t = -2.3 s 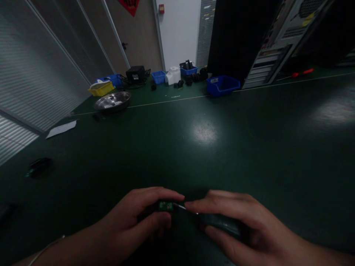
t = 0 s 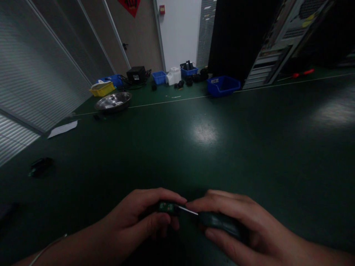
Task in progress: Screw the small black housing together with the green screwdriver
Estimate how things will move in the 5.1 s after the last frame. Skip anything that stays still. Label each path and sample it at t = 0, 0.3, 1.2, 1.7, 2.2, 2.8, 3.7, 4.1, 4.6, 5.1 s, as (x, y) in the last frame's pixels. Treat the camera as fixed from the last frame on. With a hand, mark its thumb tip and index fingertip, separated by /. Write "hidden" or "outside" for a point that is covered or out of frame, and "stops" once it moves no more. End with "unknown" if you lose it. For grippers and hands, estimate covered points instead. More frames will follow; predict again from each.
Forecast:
left hand: (170, 217)/(185, 206) (172, 216)/(186, 206) (170, 214)/(184, 202) (171, 213)/(185, 203) (171, 210)/(185, 203) (171, 210)/(185, 202) (172, 210)/(187, 203) (170, 212)/(186, 205) (172, 215)/(186, 205) (170, 217)/(188, 207)
right hand: (193, 225)/(177, 204) (211, 233)/(184, 212) (211, 232)/(184, 211) (212, 237)/(184, 215) (210, 235)/(182, 213) (188, 227)/(174, 205) (209, 237)/(183, 217) (210, 237)/(182, 215) (189, 234)/(175, 210) (214, 243)/(187, 221)

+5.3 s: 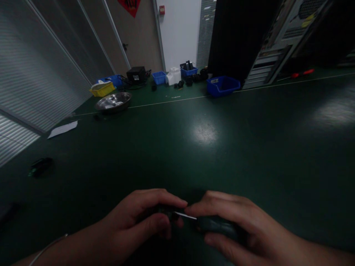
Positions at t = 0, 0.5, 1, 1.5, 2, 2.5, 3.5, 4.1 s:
small black housing: (158, 211) (158, 211) (158, 216) (157, 216) (157, 216) (156, 213) (158, 194) (158, 201)
left hand: (169, 220)/(185, 209) (169, 222)/(184, 211) (165, 226)/(186, 204) (170, 226)/(187, 212) (169, 227)/(186, 213) (169, 222)/(184, 207) (167, 197)/(173, 185) (170, 208)/(179, 185)
right hand: (211, 239)/(183, 216) (211, 237)/(184, 218) (211, 241)/(183, 218) (198, 238)/(180, 219) (210, 242)/(185, 222) (212, 243)/(186, 223) (200, 236)/(183, 217) (193, 234)/(178, 213)

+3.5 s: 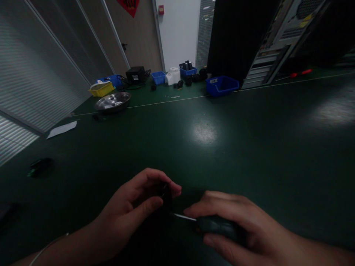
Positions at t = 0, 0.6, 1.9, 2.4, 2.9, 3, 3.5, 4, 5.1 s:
small black housing: (156, 194) (156, 201) (159, 204) (159, 205) (160, 207) (160, 204) (158, 203) (158, 204) (159, 208)
left hand: (166, 196)/(172, 184) (169, 208)/(178, 184) (166, 210)/(166, 202) (165, 218)/(163, 201) (169, 215)/(176, 203) (165, 209)/(175, 202) (164, 206)/(173, 199) (167, 211)/(174, 201) (169, 218)/(173, 205)
right hand: (199, 236)/(181, 217) (192, 234)/(176, 212) (208, 239)/(188, 225) (205, 236)/(185, 219) (208, 239)/(187, 221) (208, 236)/(186, 217) (207, 231)/(184, 210) (191, 224)/(178, 205) (193, 229)/(180, 211)

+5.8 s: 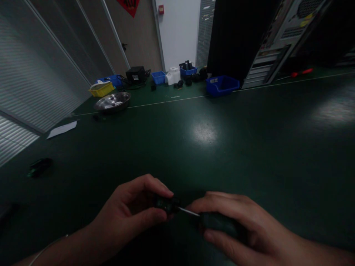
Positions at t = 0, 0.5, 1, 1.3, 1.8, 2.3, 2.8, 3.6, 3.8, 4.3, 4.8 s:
small black housing: (161, 202) (159, 207) (160, 208) (164, 213) (164, 203) (162, 211) (160, 197) (159, 202) stops
left hand: (167, 218)/(169, 202) (166, 214)/(175, 201) (169, 221)/(172, 206) (173, 226)/(177, 209) (169, 210)/(174, 203) (172, 220)/(186, 207) (166, 203)/(171, 196) (168, 214)/(171, 200) stops
right hand: (210, 235)/(185, 214) (208, 232)/(184, 210) (211, 237)/(188, 222) (211, 238)/(186, 225) (209, 238)/(189, 224) (208, 234)/(184, 212) (211, 234)/(186, 215) (211, 231)/(185, 212) (210, 234)/(187, 219) (213, 237)/(187, 218) (210, 233)/(186, 214)

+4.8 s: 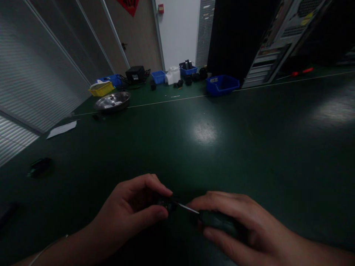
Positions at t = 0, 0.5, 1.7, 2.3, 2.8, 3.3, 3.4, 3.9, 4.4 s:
small black housing: (159, 201) (159, 203) (160, 207) (163, 208) (163, 209) (162, 205) (162, 207) (164, 209) (166, 209)
green screwdriver: (214, 219) (215, 221) (215, 224) (216, 224) (216, 227) (216, 224) (216, 225) (216, 226) (218, 228)
left hand: (168, 211)/(170, 198) (169, 214)/(172, 200) (169, 219)/(174, 205) (171, 224)/(175, 207) (172, 225)/(176, 210) (170, 219)/(172, 204) (171, 220)/(174, 206) (171, 225)/(174, 210) (174, 229)/(176, 211)
right hand: (210, 231)/(186, 213) (212, 235)/(186, 219) (211, 237)/(188, 224) (214, 239)/(191, 231) (210, 240)/(187, 231) (212, 239)/(191, 228) (211, 239)/(189, 226) (205, 234)/(183, 221) (209, 240)/(186, 229)

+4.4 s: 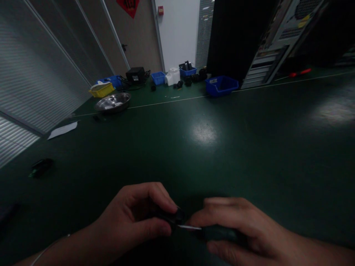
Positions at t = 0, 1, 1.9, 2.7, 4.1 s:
small black housing: (166, 214) (156, 194) (158, 205) stops
left hand: (173, 234)/(175, 216) (170, 205)/(168, 189) (165, 213)/(173, 209) (171, 221)/(178, 210) (167, 217)/(175, 206)
right hand: (208, 245)/(186, 234) (208, 242)/(185, 226) (208, 238)/(182, 219) (211, 242)/(186, 223) (210, 239)/(186, 223)

